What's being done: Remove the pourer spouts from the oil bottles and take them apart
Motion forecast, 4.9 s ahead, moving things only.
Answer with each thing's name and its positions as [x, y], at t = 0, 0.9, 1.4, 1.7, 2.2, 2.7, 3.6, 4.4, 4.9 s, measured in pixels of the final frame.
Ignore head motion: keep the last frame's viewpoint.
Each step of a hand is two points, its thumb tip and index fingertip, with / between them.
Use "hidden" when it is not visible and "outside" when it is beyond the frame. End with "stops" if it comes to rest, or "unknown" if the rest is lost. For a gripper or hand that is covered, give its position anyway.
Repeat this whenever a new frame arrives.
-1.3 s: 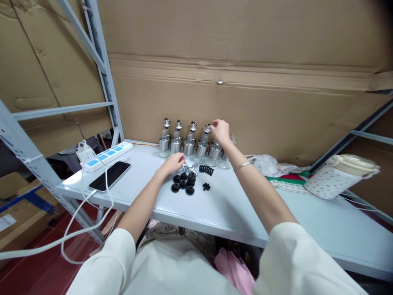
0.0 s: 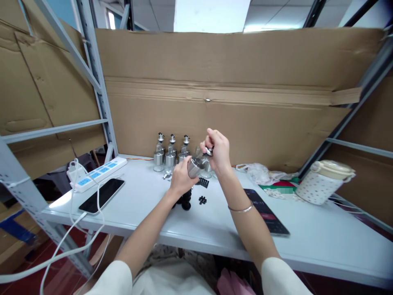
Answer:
glass oil bottle with steel sleeve: [196, 165] [197, 179] [193, 176] [197, 167] [200, 162] [198, 161] [195, 162] stops
left hand: [194, 176]/[192, 157] [190, 195]/[206, 182] [193, 187]/[202, 181] [180, 159]/[181, 156] [154, 160]/[149, 155] [155, 162]/[153, 159] stops
right hand: [208, 127]/[215, 142] [229, 128]/[228, 144] [193, 161]/[201, 163] [200, 150]/[210, 155] [203, 149]/[209, 154] [201, 151]/[204, 154] [195, 156]/[198, 157] [200, 157]/[200, 150] [200, 157]/[200, 150]

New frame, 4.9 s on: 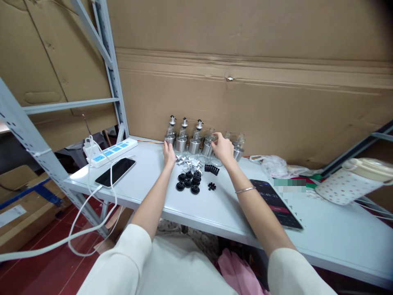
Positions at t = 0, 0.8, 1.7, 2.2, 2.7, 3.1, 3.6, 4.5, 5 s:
pourer spout with steel collar: hidden hidden hidden [197, 153] [191, 153] stops
left hand: [169, 144]/[166, 141] [177, 155]/[180, 156] [182, 154]/[184, 153] [199, 158]/[196, 153] [190, 156]/[191, 152] [192, 155]/[193, 157] stops
right hand: [214, 142]/[214, 135] [196, 168]/[203, 169] [196, 154]/[198, 156] [196, 145]/[194, 147] [188, 150]/[190, 150] [191, 149]/[193, 155] [207, 147]/[203, 147] [228, 174]/[225, 173] [227, 173]/[223, 173]

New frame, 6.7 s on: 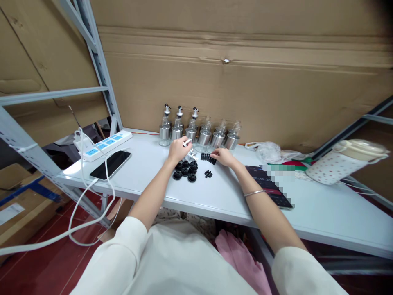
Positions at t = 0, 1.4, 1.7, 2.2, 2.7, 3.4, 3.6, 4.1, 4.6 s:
pourer spout with steel collar: [185, 144] [186, 145] [186, 145] [191, 147] [197, 147] [196, 147] [192, 144] [188, 137] [188, 137]
small black spout plug: hidden hidden hidden hidden hidden [207, 147] [203, 153] [205, 162] [206, 169]
left hand: [189, 143]/[187, 147] [189, 144]/[188, 148] [190, 145]/[188, 148] [199, 144]/[193, 150] [197, 139]/[196, 152] [203, 145]/[198, 148] [199, 141]/[196, 143] [190, 136]/[191, 139] [190, 136]/[191, 138]
right hand: [211, 155]/[212, 157] [203, 154]/[203, 155] [202, 154]/[201, 153] [202, 146]/[198, 143] [202, 146]/[199, 147] [204, 141]/[211, 152] [202, 150]/[205, 158] [203, 163]/[209, 165] [202, 169]/[208, 170]

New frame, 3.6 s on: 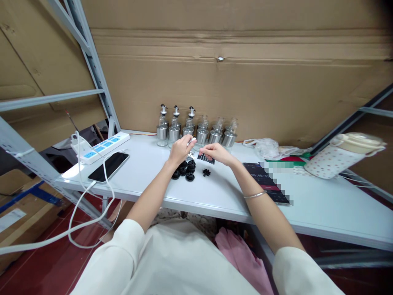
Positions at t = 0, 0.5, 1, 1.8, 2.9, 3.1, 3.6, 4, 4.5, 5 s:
pourer spout with steel collar: [189, 143] [185, 137] [185, 137] [185, 138] [189, 143] [191, 147] [198, 143] [201, 144] [197, 140] [192, 139]
small black spout plug: [200, 152] [202, 161] [203, 168] [203, 171] stops
white and silver spout lever: hidden hidden hidden hidden hidden hidden hidden [197, 143] [193, 140] [188, 138]
left hand: [195, 140]/[193, 142] [187, 136]/[188, 138] [187, 135]/[187, 138] [188, 136]/[188, 140] [191, 139]/[192, 144] [192, 139]/[193, 144] [194, 140]/[195, 140] [197, 141]/[193, 147] [192, 136]/[189, 146] [189, 132]/[183, 143]
right hand: [199, 149]/[202, 157] [200, 162]/[206, 164] [200, 168]/[206, 169] [199, 172]/[208, 172] [197, 163]/[197, 162] [193, 153]/[192, 154] [200, 145]/[197, 150] [202, 137]/[201, 149] [200, 133]/[199, 148] [191, 141]/[193, 147]

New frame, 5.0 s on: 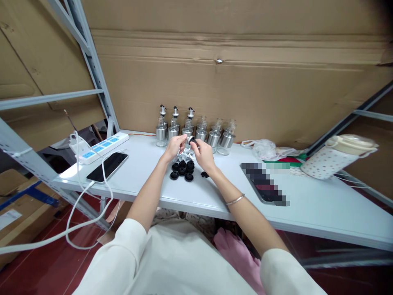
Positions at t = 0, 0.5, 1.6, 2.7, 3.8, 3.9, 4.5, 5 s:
pourer spout with steel collar: [191, 139] [190, 141] [194, 144] [191, 144] [192, 145] [192, 146] [189, 150] [189, 147]
white and silver spout lever: [187, 138] [186, 140] [191, 143] [188, 143] [188, 144] [188, 144] [185, 149] [185, 145]
black spout stopper: [193, 141] [192, 141] [197, 145] [194, 146] [194, 147] [194, 148] [191, 151] [191, 148]
left hand: [188, 133]/[182, 144] [186, 135]/[178, 146] [193, 139]/[190, 144] [189, 137]/[182, 147] [190, 137]/[183, 147] [190, 138]/[183, 148] [186, 141]/[181, 152] [185, 135]/[183, 149]
right hand: [190, 141]/[192, 148] [191, 145]/[190, 144] [197, 142]/[194, 152] [194, 146]/[198, 155] [193, 150]/[199, 152] [193, 151]/[198, 152] [190, 154]/[192, 155] [192, 151]/[194, 151]

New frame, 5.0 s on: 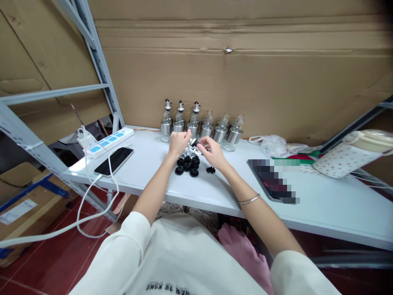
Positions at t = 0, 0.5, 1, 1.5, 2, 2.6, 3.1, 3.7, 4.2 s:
pourer spout with steel collar: [194, 142] [196, 143] [196, 141] [205, 139] [205, 139] [200, 154] [198, 156] hidden hidden
black spout stopper: [196, 143] [198, 144] [198, 141] [201, 139] [202, 139] [192, 153] [190, 156] [192, 158] [194, 159]
left hand: [190, 130]/[188, 144] [192, 130]/[189, 143] [189, 130]/[187, 142] [181, 128]/[183, 140] [185, 141]/[183, 146] stops
right hand: [198, 146]/[199, 146] [199, 145]/[197, 150] [200, 145]/[198, 144] [205, 144]/[204, 141] [207, 143]/[203, 139] [198, 154]/[189, 152] [195, 154]/[185, 154] [189, 157]/[184, 158] [189, 161]/[186, 159]

